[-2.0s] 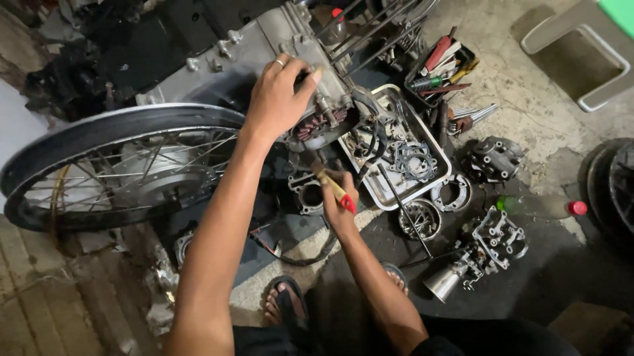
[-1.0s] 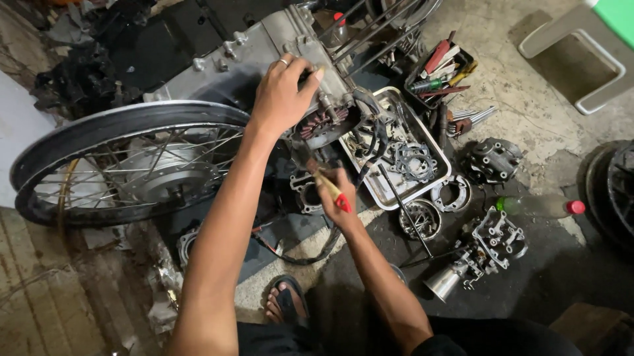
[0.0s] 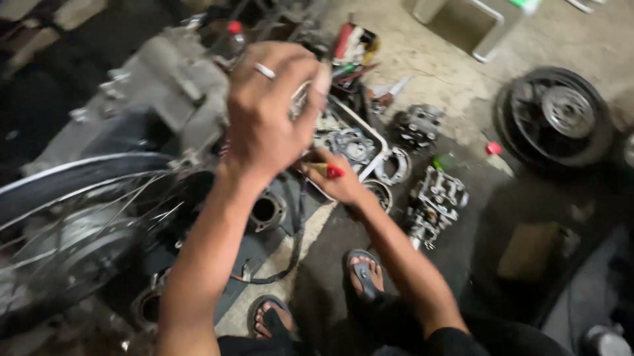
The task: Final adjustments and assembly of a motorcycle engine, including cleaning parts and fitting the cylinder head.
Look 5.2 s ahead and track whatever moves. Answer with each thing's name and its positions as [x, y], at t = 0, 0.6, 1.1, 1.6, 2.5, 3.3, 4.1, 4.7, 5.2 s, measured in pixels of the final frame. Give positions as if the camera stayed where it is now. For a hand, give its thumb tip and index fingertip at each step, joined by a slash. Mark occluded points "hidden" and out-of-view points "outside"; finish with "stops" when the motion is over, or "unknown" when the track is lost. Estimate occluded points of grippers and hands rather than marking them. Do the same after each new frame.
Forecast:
wooden brush with red-tipped handle: [322, 168] [444, 164] [439, 175] [435, 168] [477, 227] [464, 240] [458, 229] [387, 213] [384, 217]
left hand: [322, 73]/[318, 72] [467, 119]/[461, 117] [409, 147]/[405, 146] [402, 153]/[398, 154] [359, 199]/[349, 202] [356, 222]/[348, 216] [346, 222]/[342, 220] [353, 218]/[344, 216] [349, 219]/[341, 214]
right hand: [308, 171]/[312, 168] [427, 167]/[439, 165] [425, 177]/[434, 171] [423, 169]/[429, 157] [470, 228]/[475, 223] [460, 233]/[462, 245] [456, 222]/[455, 231] [382, 220]/[382, 203] [378, 232]/[378, 210]

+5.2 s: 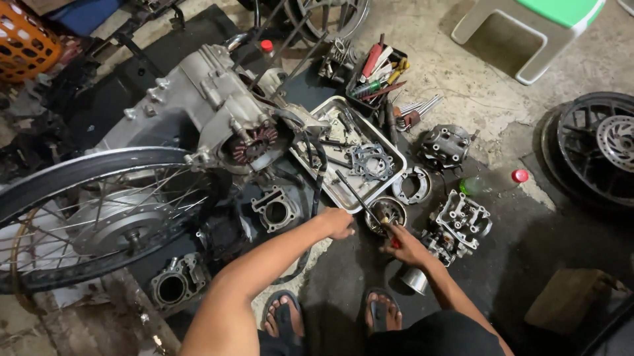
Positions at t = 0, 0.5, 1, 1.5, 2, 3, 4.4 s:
black T-handle socket wrench: [361, 202] [361, 202] [361, 202] [352, 209] [354, 212] [348, 203] [348, 203]
left hand: [354, 232]/[348, 227] [349, 233]/[343, 226] [342, 236]/[336, 230] [341, 236]/[335, 233] [341, 237]/[334, 234] [350, 234]/[340, 229] [431, 213]/[413, 217]
right hand: [382, 250]/[385, 227] [386, 232]/[383, 223] [377, 223]/[379, 218] [370, 233]/[370, 230] [347, 232]/[355, 226] [394, 227]/[395, 234] [499, 229]/[488, 232]

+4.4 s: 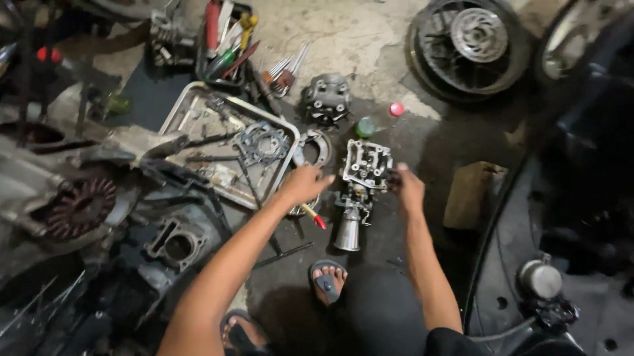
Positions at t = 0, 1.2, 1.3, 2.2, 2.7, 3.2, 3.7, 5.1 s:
cylinder head with carburetor and chrome intake: [362, 183] [362, 183] [363, 179] [364, 175] [367, 180] [361, 158] [321, 131] hidden
left hand: [335, 182]/[321, 191] [364, 153]/[345, 160] [367, 153]/[351, 162] [352, 138]/[337, 155] [355, 147]/[338, 155] [338, 126]/[315, 125] [256, 68]/[253, 87] unknown
right hand: [402, 165]/[396, 170] [395, 152]/[384, 168] [391, 149]/[382, 166] [396, 146]/[383, 161] [409, 153]/[397, 163] [420, 125]/[394, 130] [407, 75]/[371, 96] unknown

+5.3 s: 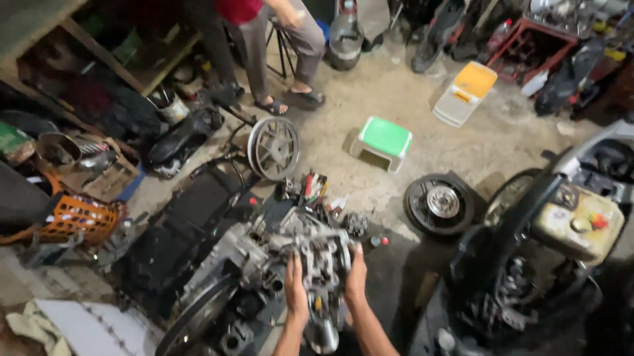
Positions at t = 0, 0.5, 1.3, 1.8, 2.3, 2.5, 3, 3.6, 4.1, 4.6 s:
cylinder head with carburetor and chrome intake: [323, 277] [348, 275] [359, 242] [501, 197] [511, 135] [478, 107] [402, 41] [337, 38] [302, 53] [330, 93]
left hand: [296, 261]/[293, 251] [319, 252]/[313, 244] [353, 213]/[343, 201] [502, 164]/[481, 161] [506, 102]/[485, 106] [463, 78]/[449, 83] [381, 28]/[376, 36] [318, 38]/[311, 49] [295, 48]/[287, 79] [321, 95]/[319, 120]
right hand: [360, 247]/[343, 244] [385, 243]/[370, 240] [404, 225]/[389, 220] [547, 199]/[526, 197] [558, 120]/[534, 122] [516, 85]/[498, 89] [426, 19]/[413, 27] [332, 7]/[323, 22] [280, 25]/[279, 48] [295, 69]/[309, 90]

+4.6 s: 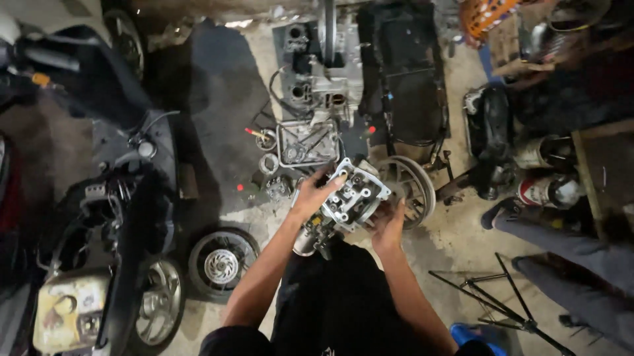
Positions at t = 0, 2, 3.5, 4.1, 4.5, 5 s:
cylinder head with carburetor and chrome intake: [347, 203] [370, 202] [357, 202] [364, 199] [363, 200] [357, 199]
left hand: [345, 179]/[333, 167] [359, 188]/[363, 180] [358, 175]/[362, 169] [348, 219]/[334, 225] [356, 220]/[349, 204] [353, 217]/[349, 199]
right hand: [404, 196]/[377, 198] [391, 246]/[386, 244] [360, 191]/[358, 173] [366, 190]/[367, 178] [368, 192]/[366, 179] [365, 191]/[362, 180]

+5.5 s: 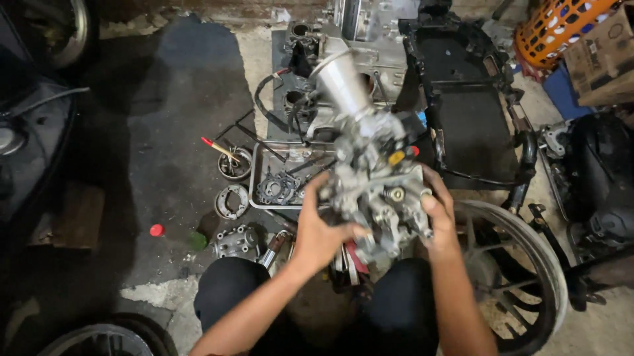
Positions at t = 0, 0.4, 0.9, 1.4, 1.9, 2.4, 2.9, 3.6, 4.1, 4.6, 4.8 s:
cylinder head with carburetor and chrome intake: [379, 188] [393, 139] [375, 119] [375, 117] [375, 118] [375, 118] [375, 118] [370, 119] [375, 120] stops
left hand: [371, 232]/[326, 170] [356, 146]/[329, 117] [338, 112]/[318, 98] [337, 108]/[320, 92] [341, 110]/[321, 95] [341, 107]/[321, 93] [339, 110]/[323, 94] [325, 114]/[325, 96] [336, 117]/[331, 127] [335, 113]/[329, 126] [335, 112]/[330, 124]
right hand: [425, 198]/[417, 165] [419, 159]/[428, 133] [401, 133]/[408, 114] [398, 127]/[400, 108] [397, 127]/[398, 106] [399, 126]/[401, 108] [400, 125]/[402, 108] [398, 123]/[395, 108] [402, 124]/[397, 115] [421, 128]/[413, 125] [406, 135]/[408, 139]

